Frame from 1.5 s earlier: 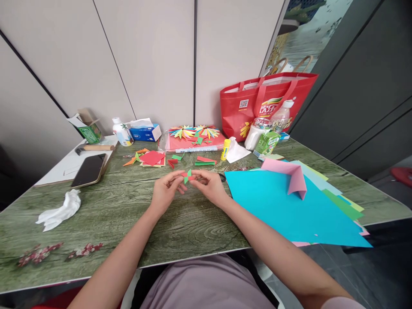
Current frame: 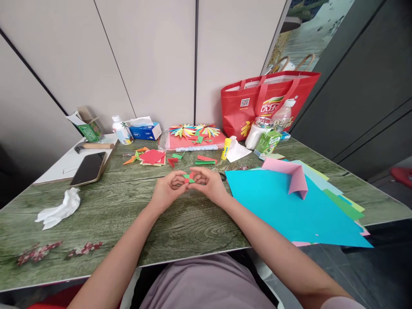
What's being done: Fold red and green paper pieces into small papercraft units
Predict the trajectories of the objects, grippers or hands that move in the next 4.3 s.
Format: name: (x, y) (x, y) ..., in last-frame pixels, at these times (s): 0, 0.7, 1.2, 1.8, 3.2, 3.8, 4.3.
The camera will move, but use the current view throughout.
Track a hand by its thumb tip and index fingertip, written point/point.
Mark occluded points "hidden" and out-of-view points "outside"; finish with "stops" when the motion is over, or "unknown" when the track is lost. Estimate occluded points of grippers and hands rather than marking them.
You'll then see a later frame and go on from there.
red and green folded paper star: (189, 179) (188, 177) (187, 176) (187, 177) (188, 173) (185, 171) (186, 174)
left hand: (189, 186)/(187, 176) (191, 186)/(189, 173) (190, 184)/(189, 172) (192, 185)/(189, 173) (190, 170)/(189, 176) (185, 170)/(186, 176) (187, 173)/(187, 179)
right hand: (189, 187)/(189, 171) (191, 181)/(190, 176) (191, 180)/(191, 180) (191, 181)/(191, 180) (190, 170)/(191, 175) (186, 177)/(186, 173) (188, 182)/(185, 177)

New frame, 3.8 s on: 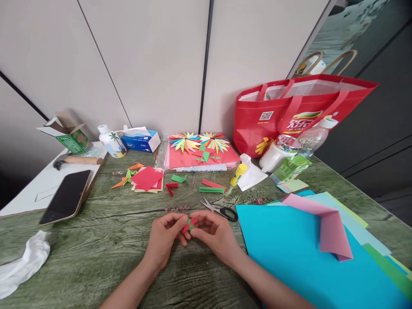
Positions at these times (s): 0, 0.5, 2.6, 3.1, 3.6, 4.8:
red and green folded paper star: (189, 225) (191, 228) (205, 158) stops
black-handled scissors: (221, 210) (221, 210) (221, 210) (221, 210) (214, 216) (229, 211)
right hand: (191, 230)/(190, 220) (193, 232)/(189, 223) (211, 158)/(215, 160) (205, 184)/(201, 182) (213, 233)/(209, 213) (191, 189)/(183, 188)

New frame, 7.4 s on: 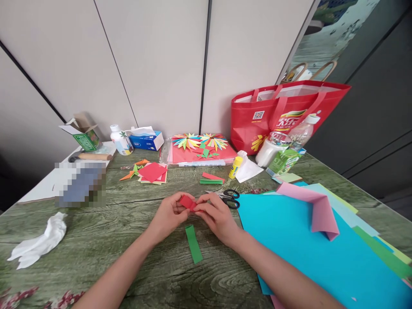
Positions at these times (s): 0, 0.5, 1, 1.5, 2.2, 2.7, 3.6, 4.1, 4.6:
red paper strip: (189, 203) (194, 206) (195, 206) (195, 206) (193, 207) (194, 207) (194, 207) (196, 205) (199, 206)
left hand: (193, 211)/(194, 202) (199, 216)/(196, 206) (202, 212)/(196, 204) (204, 213)/(198, 204) (202, 213)/(198, 205) (200, 217)/(195, 212) (200, 213)/(197, 209) (198, 208)/(198, 207) (200, 209)/(201, 208)
right hand: (199, 212)/(194, 211) (197, 210)/(201, 211) (199, 208)/(202, 207) (199, 207)/(203, 207) (197, 209)/(200, 210) (196, 213)/(199, 210) (197, 213)/(199, 213) (200, 208)/(201, 208) (200, 207)/(203, 207)

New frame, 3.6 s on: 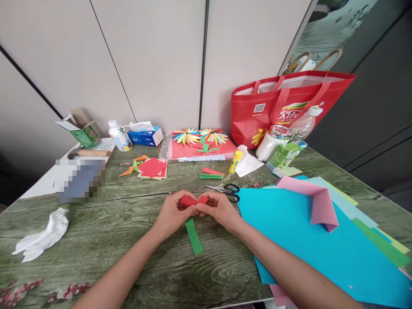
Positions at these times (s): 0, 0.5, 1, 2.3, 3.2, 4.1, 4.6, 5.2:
red paper strip: (194, 201) (196, 200) (198, 200) (199, 202) (197, 207) (200, 207) stops
left hand: (199, 207)/(197, 203) (198, 202)/(198, 201) (200, 203)/(201, 202) (199, 201)/(199, 206) (201, 206)/(199, 209) (201, 207)/(200, 210) (202, 212)/(202, 214) (202, 213)/(200, 216)

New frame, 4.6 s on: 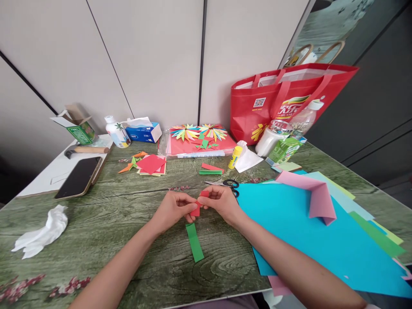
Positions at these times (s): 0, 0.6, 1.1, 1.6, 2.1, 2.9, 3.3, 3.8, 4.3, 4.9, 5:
red paper strip: (199, 203) (199, 205) (199, 201) (202, 202) (204, 197) (193, 185) (182, 191) (183, 190) (184, 187) stops
green paper strip: (194, 242) (194, 242) (194, 242) (194, 242) (194, 242) (194, 242) (195, 241) (191, 233) (196, 196) (194, 200) (194, 201)
left hand: (202, 207)/(202, 210) (202, 208)/(199, 212) (204, 204)/(198, 211) (201, 206)/(198, 212) (204, 203)/(200, 208) (191, 191)/(188, 197) (180, 191)/(179, 189) (179, 186)/(181, 182) (196, 197)/(194, 200) (198, 201)/(192, 197) (200, 203)/(193, 200)
right hand: (199, 200)/(203, 199) (197, 202)/(202, 199) (200, 197)/(201, 197) (198, 202)/(200, 196) (201, 196)/(202, 193) (197, 201)/(198, 191) (194, 232)/(196, 227) (192, 229)/(195, 224) (200, 209)/(192, 199) (200, 204)/(194, 197) (200, 205)/(195, 200)

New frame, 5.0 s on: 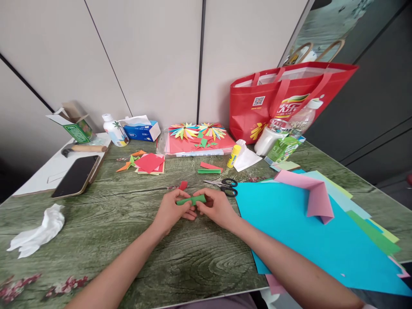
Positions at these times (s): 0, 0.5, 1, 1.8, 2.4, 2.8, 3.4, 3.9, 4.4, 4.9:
green paper strip: (191, 200) (191, 205) (191, 198) (195, 206) stops
left hand: (198, 202)/(190, 199) (197, 200)/(192, 205) (195, 197)/(192, 199) (198, 197)/(195, 203) stops
right hand: (198, 204)/(193, 199) (195, 204)/(195, 204) (198, 192)/(195, 201) (195, 204)/(196, 204) (196, 204)/(194, 204) (196, 204)/(194, 207) (197, 206)/(196, 210) (196, 205)/(200, 213) (197, 206)/(198, 213) (195, 205)/(198, 208)

